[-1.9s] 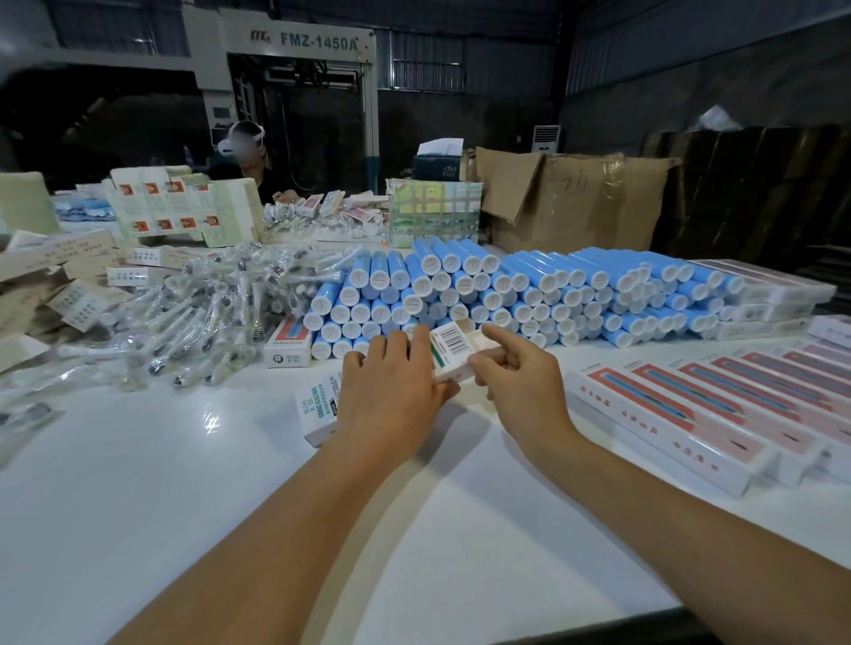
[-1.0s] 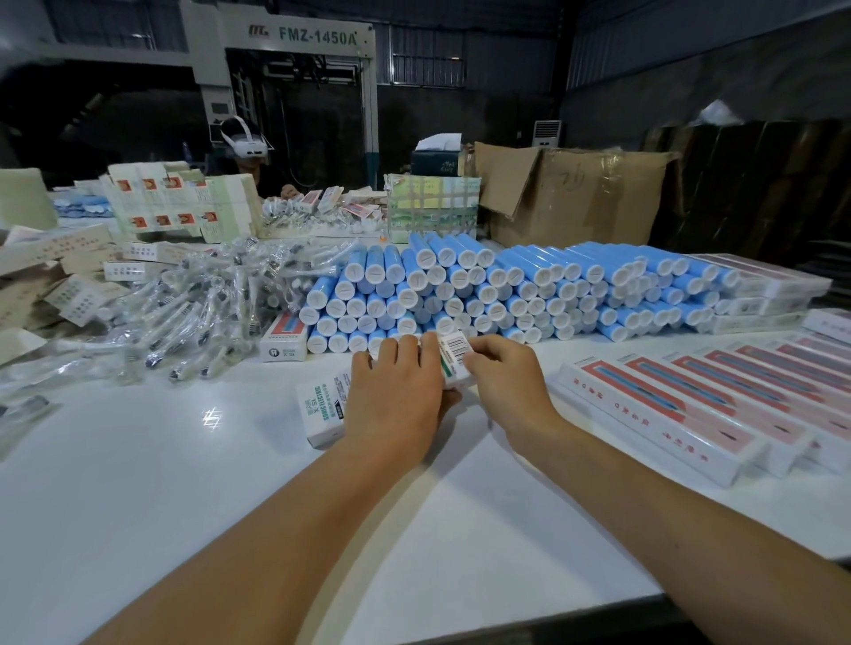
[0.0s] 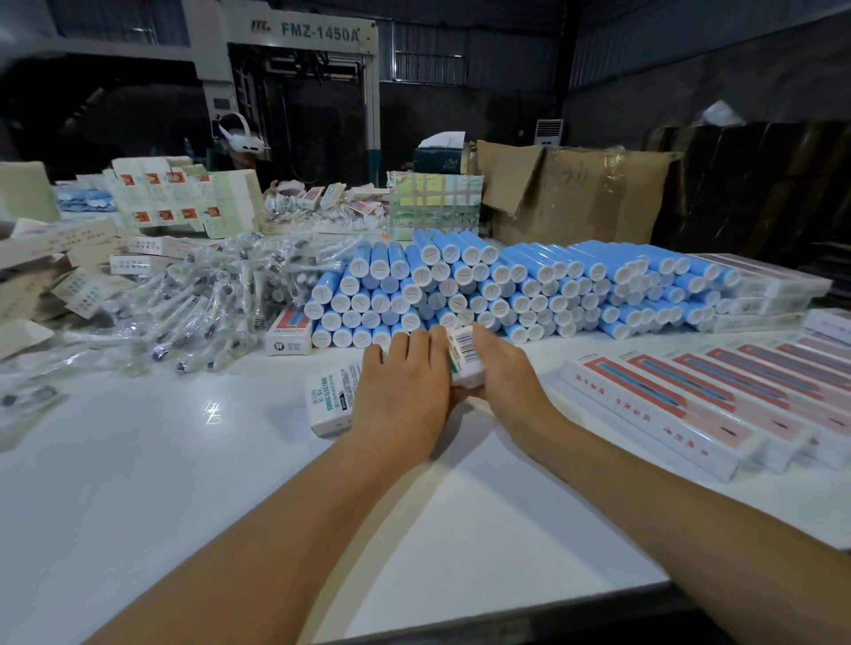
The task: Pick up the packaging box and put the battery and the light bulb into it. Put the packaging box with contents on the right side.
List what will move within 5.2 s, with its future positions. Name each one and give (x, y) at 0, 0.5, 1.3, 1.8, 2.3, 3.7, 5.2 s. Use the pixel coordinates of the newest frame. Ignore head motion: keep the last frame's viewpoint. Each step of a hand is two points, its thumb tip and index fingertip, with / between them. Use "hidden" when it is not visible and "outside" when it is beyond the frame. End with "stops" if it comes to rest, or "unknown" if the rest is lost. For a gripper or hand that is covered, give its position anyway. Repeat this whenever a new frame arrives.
white and pink packaging box: (396, 379) (400, 373) (394, 375) (398, 383) (390, 381) (526, 404) hidden
left hand: (466, 371)/(437, 313) (461, 374)/(431, 315) (456, 369)/(422, 311) (468, 373)/(434, 313) (454, 367)/(419, 312) (402, 319)/(426, 338) unknown
right hand: (471, 331)/(447, 340) (474, 348)/(456, 326) (470, 344)/(476, 353) (473, 339)/(470, 329) (469, 338)/(476, 360) (549, 394)/(539, 349) unknown

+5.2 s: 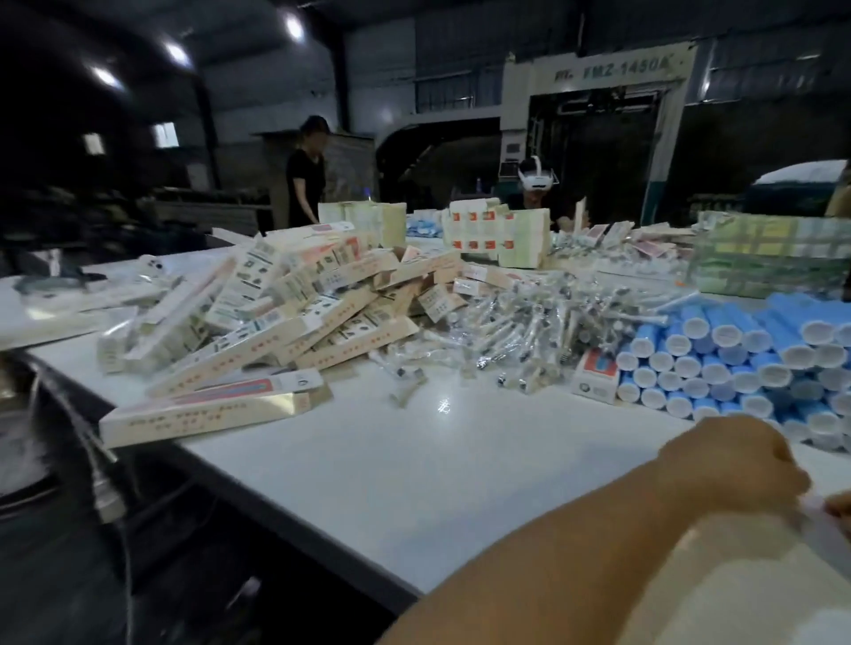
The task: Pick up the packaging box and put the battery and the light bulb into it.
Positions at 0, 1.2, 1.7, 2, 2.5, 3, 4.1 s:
white and pink packaging box: hidden hidden (773, 485) (774, 483) (750, 496) (747, 497) (722, 468)

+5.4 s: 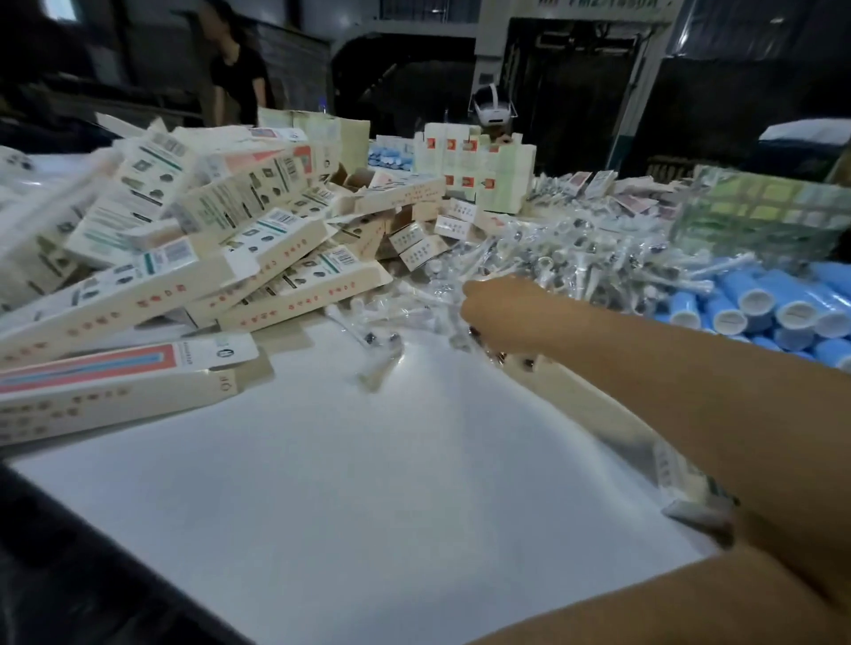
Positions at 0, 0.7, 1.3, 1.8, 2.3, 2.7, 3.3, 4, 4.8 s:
white and pink packaging box: hidden (785, 507) (809, 504) (798, 478) (788, 485) (799, 501) (836, 504) (824, 498) (808, 492)
plastic-wrapped white bulb piece: (484, 339) outside outside hidden hidden hidden hidden hidden hidden
right hand: (499, 331)/(491, 334) outside outside outside outside outside outside outside outside

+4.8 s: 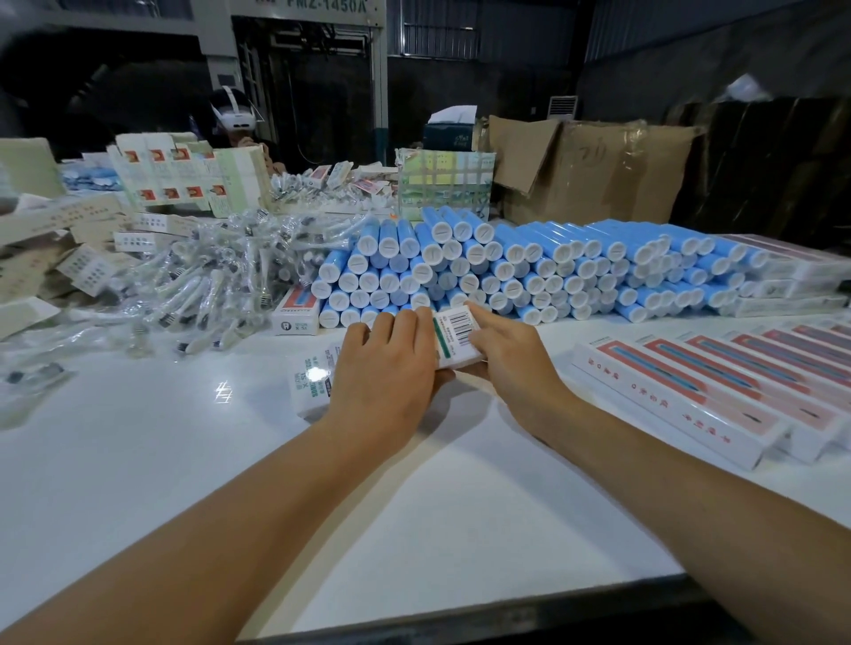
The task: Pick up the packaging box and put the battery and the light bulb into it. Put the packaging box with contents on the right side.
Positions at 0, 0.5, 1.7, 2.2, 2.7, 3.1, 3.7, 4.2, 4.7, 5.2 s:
white and pink packaging box: (391, 359) (378, 361) (398, 313) (656, 399) (685, 390) (644, 386) stops
white and pink packaging box: hidden hidden hidden hidden hidden outside outside (79, 345) (270, 354) (397, 361)
left hand: (444, 371)/(403, 319) (443, 354)/(404, 294) (342, 282)/(388, 311) unknown
right hand: (468, 333)/(454, 301) (463, 330)/(464, 343) (424, 342)/(413, 293) (645, 412)/(637, 370) (611, 334)/(604, 324) (448, 353)/(445, 366) unknown

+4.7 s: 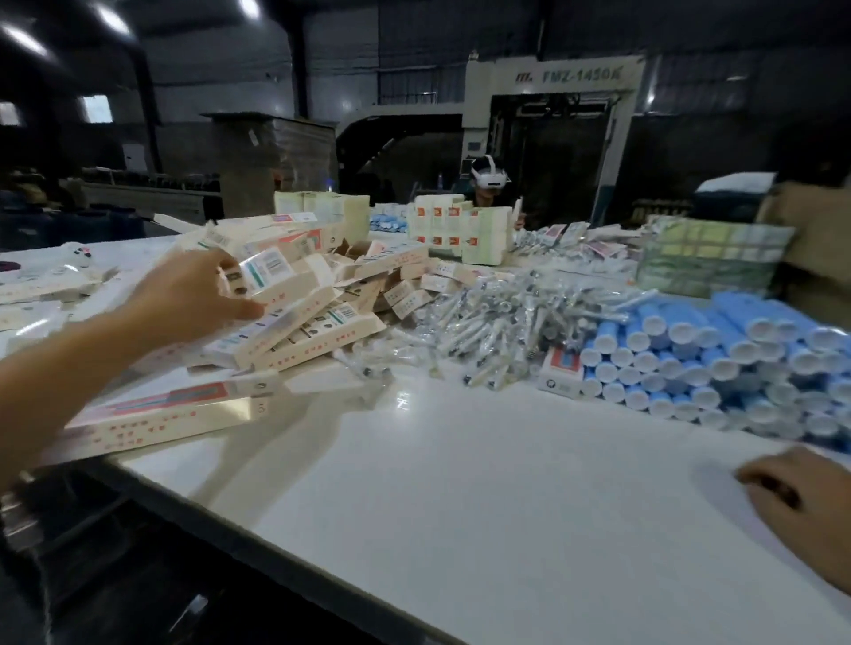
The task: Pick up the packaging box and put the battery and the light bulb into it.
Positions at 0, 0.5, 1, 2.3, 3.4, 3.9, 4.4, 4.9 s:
white and pink packaging box: (570, 417) (689, 462) (684, 473) (680, 455) hidden hidden hidden (666, 449)

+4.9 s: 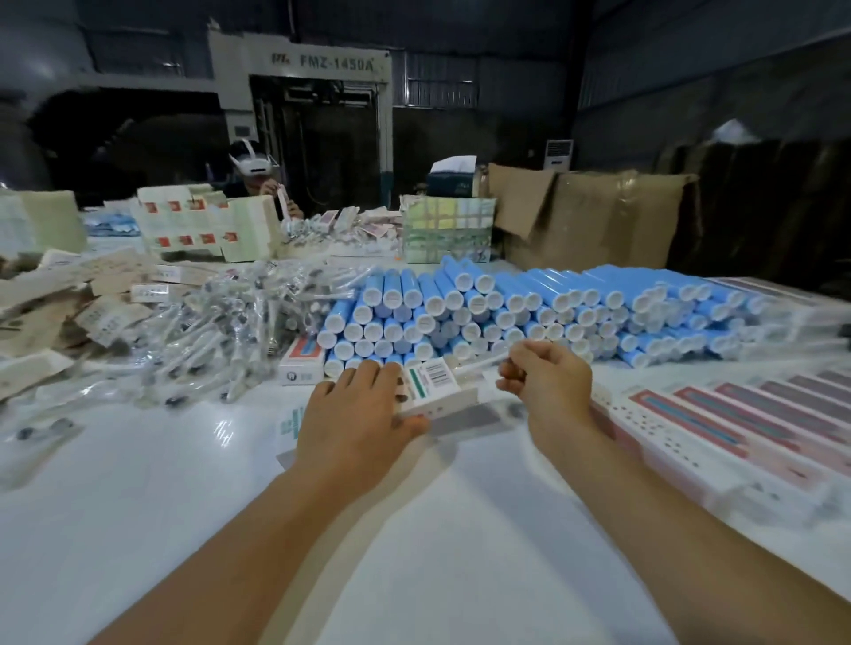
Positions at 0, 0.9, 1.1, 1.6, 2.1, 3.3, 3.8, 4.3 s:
left hand: (430, 407)/(401, 362) (426, 393)/(389, 349) (427, 398)/(395, 351) (440, 410)/(410, 360) (444, 406)/(411, 356) (438, 417)/(409, 357) (442, 411)/(409, 357) (434, 401)/(398, 353)
right hand: (511, 351)/(513, 350) (459, 373)/(442, 386) (456, 382)/(441, 386) (462, 387)/(447, 391) (457, 360)/(442, 370) (467, 373)/(455, 337) (460, 376)/(453, 384) (453, 371)/(458, 384)

